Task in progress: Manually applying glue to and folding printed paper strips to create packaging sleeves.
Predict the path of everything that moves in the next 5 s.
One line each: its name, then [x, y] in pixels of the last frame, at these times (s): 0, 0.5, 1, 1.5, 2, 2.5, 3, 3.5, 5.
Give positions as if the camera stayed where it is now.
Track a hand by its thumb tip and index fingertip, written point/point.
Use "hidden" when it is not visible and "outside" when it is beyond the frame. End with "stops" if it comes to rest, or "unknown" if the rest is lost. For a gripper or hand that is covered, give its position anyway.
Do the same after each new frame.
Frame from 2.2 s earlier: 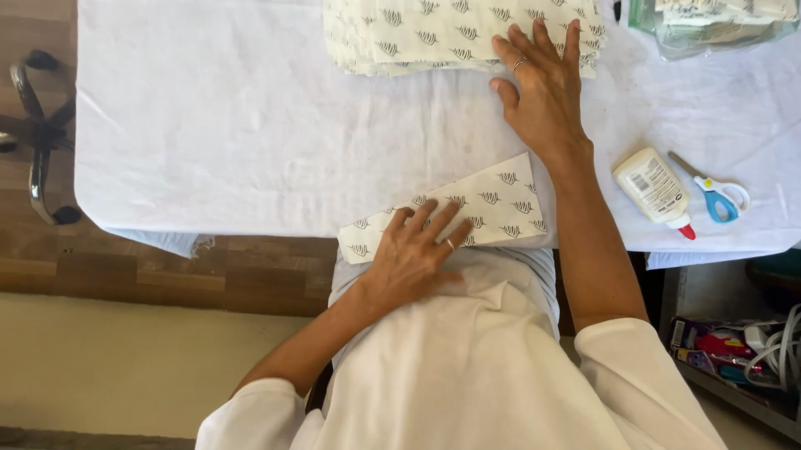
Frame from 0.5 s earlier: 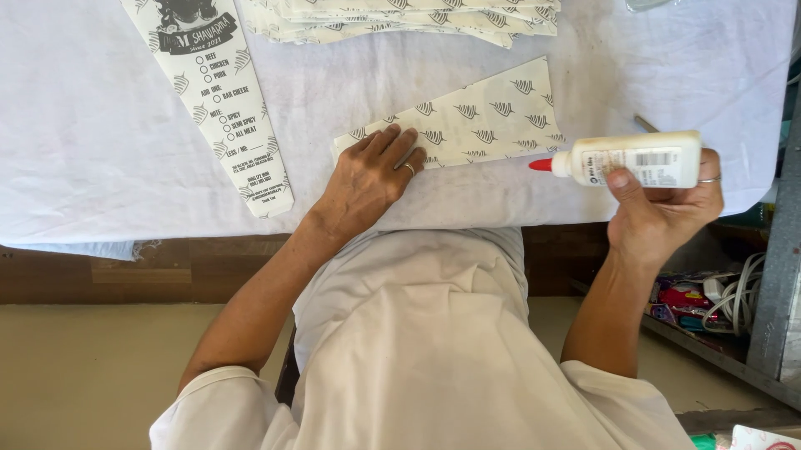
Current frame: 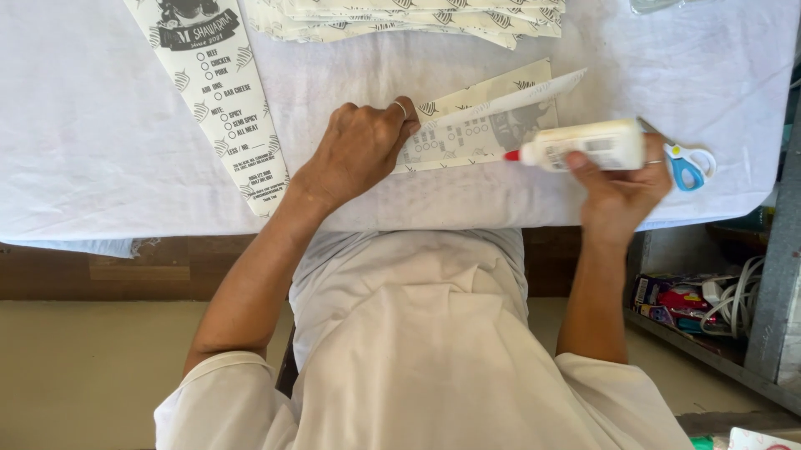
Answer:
white glue bottle with red tip: [584, 148] [630, 145] [457, 151] [559, 126] [610, 149] [610, 149] [610, 149] [610, 149] [646, 155]
printed paper sleeve: [461, 131] [459, 129] [447, 126] [447, 128] [456, 125] [440, 162] [219, 118] [252, 93] [233, 116]
printed paper sleeve: hidden hidden hidden hidden hidden hidden [427, 4] [453, 137] [466, 139]
left hand: [412, 119]/[397, 128] [407, 112]/[391, 124] [409, 107]/[398, 120] [403, 160]/[413, 138] [411, 202]/[429, 169] [391, 202]/[419, 192] [190, 124]/[184, 106] [227, 129]/[239, 61] [410, 151]/[401, 156]
right hand: [567, 153]/[611, 137] [623, 144]/[658, 157] [451, 158]/[485, 148] [559, 131]/[611, 103] [414, 225]/[440, 147] [522, 121]/[535, 81] [479, 28]/[461, 29] [480, 167]/[472, 161] [622, 168]/[647, 143]

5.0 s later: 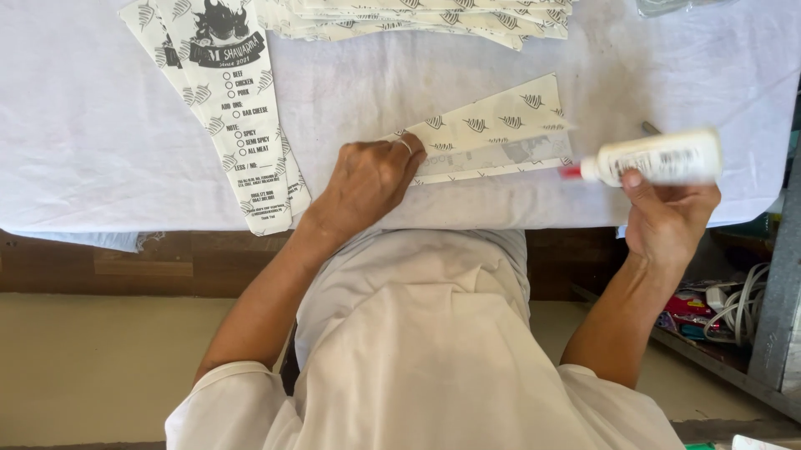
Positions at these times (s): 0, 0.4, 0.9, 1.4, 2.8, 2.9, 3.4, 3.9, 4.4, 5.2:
white glue bottle with red tip: [653, 159] [559, 166] [651, 163] [499, 171] [550, 202] [598, 188] [628, 155] stops
blue and white scissors: [652, 129] [652, 129] [652, 129] [652, 129] [652, 129] [652, 129] [652, 129] [702, 128] [223, 35] [205, 16]
printed paper sleeve: [473, 140] [468, 144] [471, 143] [463, 138] [469, 142] [465, 143] [406, 111] [235, 106] [243, 106] [229, 105]
left hand: [417, 151]/[407, 156] [407, 141]/[403, 145] [409, 135]/[396, 146] [405, 126]/[398, 142] [415, 208]/[430, 179] [427, 231]/[431, 183] [325, 172]/[326, 174] [236, 130]/[206, 140] [261, 129]/[207, 77] [387, 139]/[375, 104]
right hand: [628, 171]/[654, 147] [532, 181]/[567, 157] [626, 167]/[667, 155] [478, 184]/[505, 158] [562, 198]/[543, 155] [615, 182]/[595, 148] [714, 152]/[728, 124] [752, 115]/[739, 117] [242, 27]/[241, 19] [475, 89]/[470, 87]

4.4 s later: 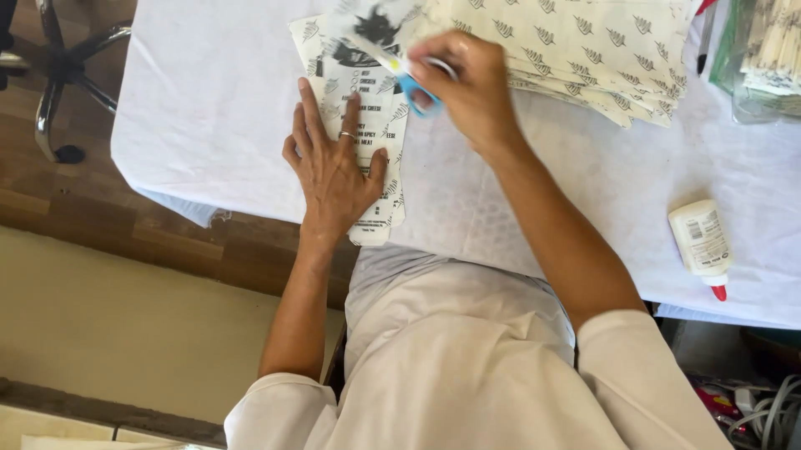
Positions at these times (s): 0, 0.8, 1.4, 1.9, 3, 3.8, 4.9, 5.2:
white glue bottle with red tip: [702, 243] [702, 243] [746, 260] [705, 254] [659, 227] [580, 213] [714, 276] [740, 255]
blue and white scissors: [403, 71] [378, 39] stops
printed paper sleeve: hidden [572, 133] [554, 181] [563, 182] [560, 182] [568, 177] [559, 196] [551, 209]
left hand: [383, 149]/[353, 96] [504, 183]/[505, 152] [495, 203]/[501, 190] [511, 186]/[502, 189] [508, 159]/[500, 166] [517, 188]/[519, 182] [477, 230]/[468, 214] [512, 261]/[542, 233]
right hand: [410, 65]/[412, 59] [590, 157]/[583, 154] [718, 260]/[762, 247] [687, 257]/[731, 256] [650, 229]/[675, 230] [580, 223]/[608, 203] [742, 263]/[717, 238] [733, 238]/[760, 236]

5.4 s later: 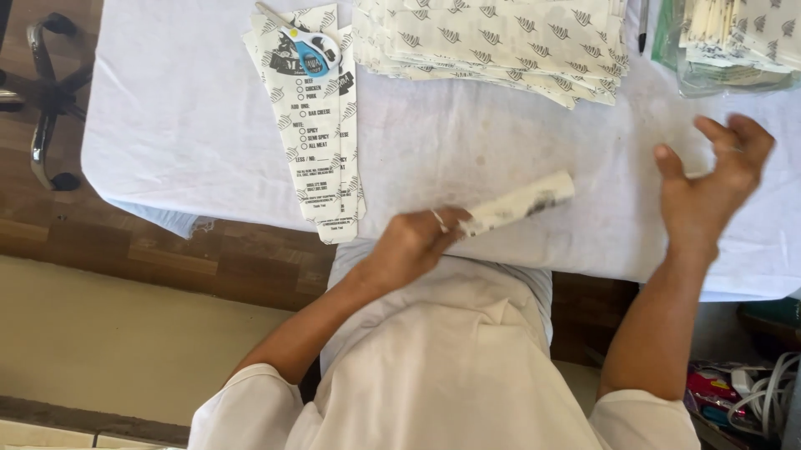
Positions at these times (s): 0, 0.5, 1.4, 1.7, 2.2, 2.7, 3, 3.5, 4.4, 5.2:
white glue bottle with red tip: [693, 217] [697, 211] [697, 211] [697, 211] [697, 211] [673, 199] [566, 179] [663, 186] [507, 183] [657, 198]
printed paper sleeve: [501, 210] [331, 171] [317, 132] [315, 114] stops
printed paper sleeve: hidden hidden [487, 29] [487, 57] [506, 154] [508, 155] [501, 155] [506, 156] [503, 148] [490, 195]
left hand: [460, 231]/[462, 224] [311, 194]/[304, 181] [346, 112]/[344, 79] [346, 79]/[319, 61] [463, 191]/[467, 172] [452, 161]/[454, 156] [449, 152]/[451, 150] [451, 148]/[449, 151] [452, 157]/[458, 152] [466, 252]/[463, 214]
right hand: [656, 144]/[696, 121] [567, 81]/[582, 49] [519, 80]/[528, 41] [527, 75]/[525, 65] [617, 173]/[636, 159] [634, 208]/[687, 193] [536, 190]/[572, 178] [648, 186]/[683, 192] [500, 197]/[526, 169] [660, 183]/[682, 178]

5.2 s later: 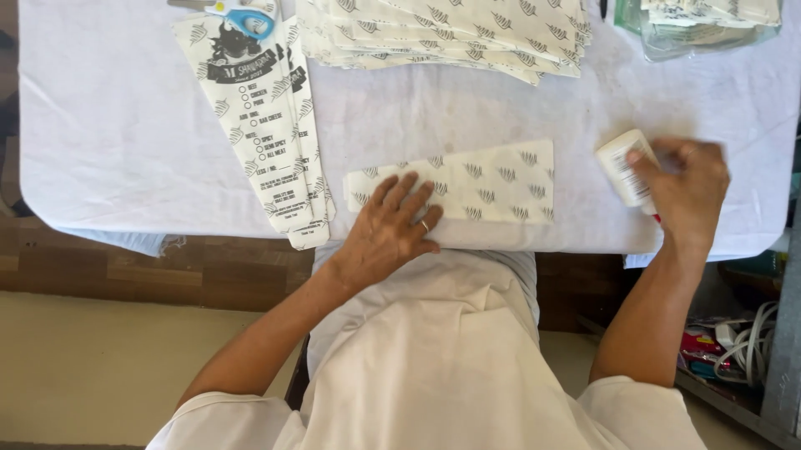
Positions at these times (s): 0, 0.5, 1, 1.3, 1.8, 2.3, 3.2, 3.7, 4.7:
white glue bottle with red tip: [630, 171] [638, 161] [638, 161] [638, 161] [638, 161] [638, 161] [577, 194] [643, 198] [507, 191]
printed paper sleeve: [461, 185] [311, 139] [284, 128] [298, 148] [269, 139] [265, 112] stops
printed paper sleeve: hidden [461, 11] [471, 106] [482, 162] [477, 166] [485, 165] [488, 160] [484, 156] [475, 158]
left hand: [443, 245]/[434, 208] [277, 147]/[285, 132] [260, 144]/[289, 88] [305, 125]/[294, 92] [277, 88]/[286, 53] [432, 190]/[426, 168] [423, 150]/[411, 153] [420, 143]/[409, 150] [420, 186]/[432, 165]
right hand: [632, 155]/[653, 148] [497, 44]/[496, 9] [513, 134]/[496, 132] [520, 183]/[503, 181] [478, 201]/[482, 178] [584, 157]/[581, 139] [565, 201]/[595, 190] [637, 200]/[666, 206] [513, 200]/[518, 166]

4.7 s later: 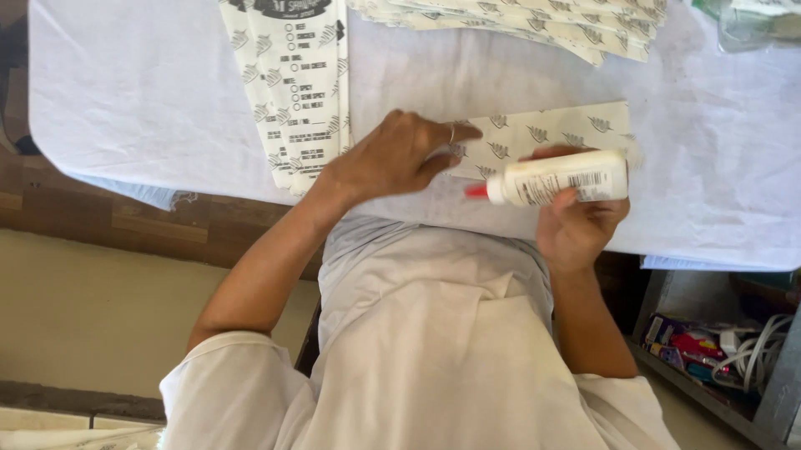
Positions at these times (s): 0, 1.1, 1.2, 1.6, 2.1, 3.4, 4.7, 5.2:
white glue bottle with red tip: [559, 180] [724, 212] [720, 202] [729, 190] [729, 190] [722, 176] [655, 172] [461, 165]
printed paper sleeve: [526, 140] [507, 195] [501, 200] [354, 74] [295, 74] [300, 62] stops
printed paper sleeve: hidden hidden hidden hidden outside [488, 138] [501, 136] [504, 131]
left hand: [459, 164]/[473, 143] [463, 215]/[452, 212] [442, 211]/[448, 221] [325, 125]/[319, 118] [293, 95]/[293, 43] [461, 174]/[450, 161] [465, 109]/[452, 122] [465, 106]/[452, 120]
right hand: [564, 190]/[572, 153] [729, 184]/[724, 189] [716, 176]/[720, 184] [672, 55]/[682, 31] [559, 0]/outside [691, 198]/[767, 169] [630, 182]/[670, 168] [449, 177]/[473, 159]

